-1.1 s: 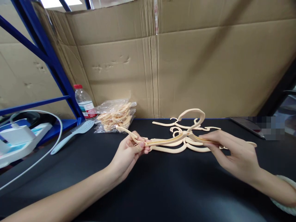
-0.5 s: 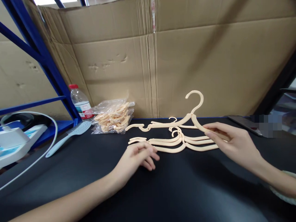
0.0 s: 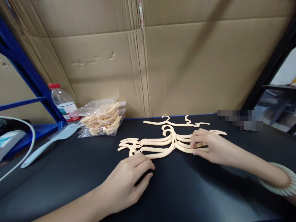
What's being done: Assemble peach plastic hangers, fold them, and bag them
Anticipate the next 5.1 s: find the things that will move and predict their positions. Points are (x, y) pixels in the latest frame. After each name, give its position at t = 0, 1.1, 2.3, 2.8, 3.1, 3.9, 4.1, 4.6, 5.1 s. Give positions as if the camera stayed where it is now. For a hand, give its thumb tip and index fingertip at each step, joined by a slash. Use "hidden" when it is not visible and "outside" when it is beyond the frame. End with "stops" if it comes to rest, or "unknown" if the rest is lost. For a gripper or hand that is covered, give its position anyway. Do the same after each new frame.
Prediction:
left hand: (149, 173)/(156, 173) (155, 177)/(157, 150) (157, 189)/(172, 168) (157, 189)/(170, 170) (157, 189)/(169, 170) (156, 188)/(169, 170) (157, 189)/(170, 170) (157, 190)/(171, 171) (155, 182)/(167, 170)
right hand: (195, 150)/(195, 151) (184, 153)/(181, 135) (187, 163)/(180, 165) (186, 164)/(180, 166) (186, 163)/(180, 166) (186, 164)/(180, 166) (186, 164)/(179, 166) (186, 163)/(179, 165) (187, 127)/(183, 129)

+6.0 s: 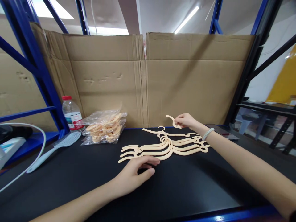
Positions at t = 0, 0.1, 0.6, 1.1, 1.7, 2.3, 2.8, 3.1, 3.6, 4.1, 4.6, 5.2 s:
peach folding plastic hanger: (172, 150) (172, 150) (172, 150) (172, 150) (172, 150) (172, 150) (172, 150) (172, 150) (172, 150) (172, 150) (172, 147) (170, 138)
peach folding plastic hanger: (162, 132) (162, 132) (161, 132) (162, 127) (177, 132) (175, 138) (170, 141) (170, 134) (170, 135) (174, 151) (175, 149) (172, 140)
small curved peach hanger end piece: (174, 121) (167, 124) (146, 148) (133, 139) (127, 142) (133, 143) (127, 143) (125, 146) (131, 157) (133, 158) (129, 158) hidden
peach folding plastic hanger: (171, 146) (171, 146) (171, 146) (171, 146) (171, 146) (171, 146) (171, 146) (171, 146) (171, 146) (171, 146) (172, 142) (170, 135)
peach folding plastic hanger: (169, 142) (169, 142) (169, 142) (169, 142) (169, 142) (169, 142) (169, 142) (169, 142) (169, 142) (169, 142) (170, 139) (168, 132)
left hand: (156, 171)/(160, 163) (157, 167)/(159, 157) (154, 157)/(149, 163) (142, 146)/(142, 148) (140, 145)/(139, 146) (143, 149)/(139, 151) (141, 152)/(134, 151) (141, 147)/(135, 148) (154, 176)/(163, 172) (158, 186)/(166, 160) (152, 173)/(157, 151) (156, 155)/(155, 139)
right hand: (175, 122)/(175, 125) (168, 127)/(168, 129) (161, 135)/(161, 137) (173, 129)/(173, 130) (186, 137)/(183, 137) (187, 139)/(183, 139) (185, 145)/(180, 144) (185, 144)/(180, 141) (186, 142)/(185, 143) (194, 155)/(190, 156) (178, 156)/(176, 140) (188, 126)/(186, 125)

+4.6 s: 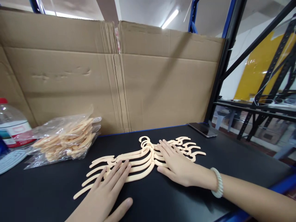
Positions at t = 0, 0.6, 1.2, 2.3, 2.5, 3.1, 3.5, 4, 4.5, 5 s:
peach folding plastic hanger: (153, 157) (150, 146) (147, 143) stops
peach folding plastic hanger: (154, 163) (151, 151) (148, 147) (148, 147) (148, 147) (148, 147) (148, 146) (148, 137) (149, 136) (141, 142)
small curved peach hanger end piece: (90, 187) hidden hidden (104, 159) (104, 159) (104, 159) (101, 160) (109, 154) (115, 149) (121, 145)
peach folding plastic hanger: (152, 151) (150, 142) (148, 140) stops
peach folding plastic hanger: (151, 146) (149, 138) stops
left hand: (126, 200)/(132, 168) (132, 172)/(133, 150) (130, 171)/(133, 154) (127, 173)/(136, 163) (128, 174)/(137, 167) (128, 171)/(134, 167) (124, 162)/(126, 161) (122, 163)/(124, 162) (119, 156)/(117, 150) (122, 162)/(123, 145)
right hand: (158, 169)/(157, 147) (171, 129)/(169, 128) (187, 121)/(184, 122) (163, 145)/(162, 144) (163, 147)/(163, 147) (162, 146)/(162, 148) (161, 147)/(162, 149) (164, 142)/(165, 143) (163, 145)/(161, 144) (162, 152)/(155, 149)

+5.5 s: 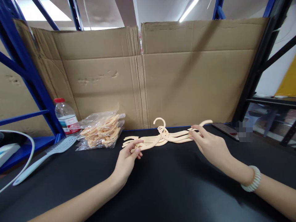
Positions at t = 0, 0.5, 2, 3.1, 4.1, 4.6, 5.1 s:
peach folding plastic hanger: (167, 139) (167, 139) (167, 139) (167, 139) (169, 140) (170, 130) (174, 123)
peach folding plastic hanger: (163, 134) (164, 133) (164, 166) (163, 168) stops
left hand: (142, 147)/(143, 142) (143, 146)/(141, 139) (158, 158)/(158, 148) (153, 167)/(159, 164) (143, 157)/(149, 159) (143, 156)/(148, 151) (143, 151)/(142, 141)
right hand: (195, 136)/(191, 134) (187, 140)/(182, 136) (177, 175)/(171, 168) (177, 174)/(165, 164) (188, 143)/(187, 144) (190, 137)/(189, 137) (191, 135)/(188, 134)

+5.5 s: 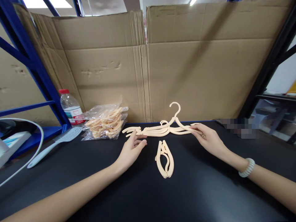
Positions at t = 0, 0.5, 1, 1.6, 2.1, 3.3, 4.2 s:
peach folding plastic hanger: (175, 118) (168, 126) (166, 127) (164, 125) (168, 127) (168, 154) (175, 156)
left hand: (146, 140)/(143, 131) (149, 144)/(146, 127) (147, 142)/(148, 132) (147, 142)/(149, 132) (146, 137)/(146, 129) (163, 151)/(162, 142) (163, 153)/(161, 142)
right hand: (192, 131)/(189, 130) (189, 136)/(185, 134) (191, 133)/(188, 132) (193, 131)/(188, 129) (193, 129)/(189, 124) (180, 170)/(166, 150) (183, 157)/(174, 162)

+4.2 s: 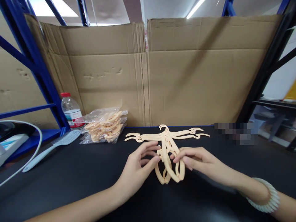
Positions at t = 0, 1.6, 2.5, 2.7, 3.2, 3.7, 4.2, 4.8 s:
peach folding plastic hanger: (173, 162) (180, 161) (180, 161) (180, 161) (181, 161) (179, 158) (175, 155) (175, 155)
peach folding plastic hanger: (162, 169) (162, 169) (162, 169) (162, 169) (165, 152) (163, 151) (158, 150) (157, 150)
left hand: (161, 158)/(160, 146) (170, 200)/(180, 168) (171, 196)/(180, 167) (170, 195)/(180, 167) (170, 194)/(181, 167) (170, 194)/(179, 166) (167, 184)/(173, 160) (167, 184)/(174, 161)
right hand: (181, 162)/(172, 167) (224, 122)/(223, 123) (239, 129)/(236, 131) (243, 130)/(237, 131) (243, 132)/(237, 131) (243, 124)/(242, 124) (245, 126)/(244, 126) (241, 128)/(241, 128)

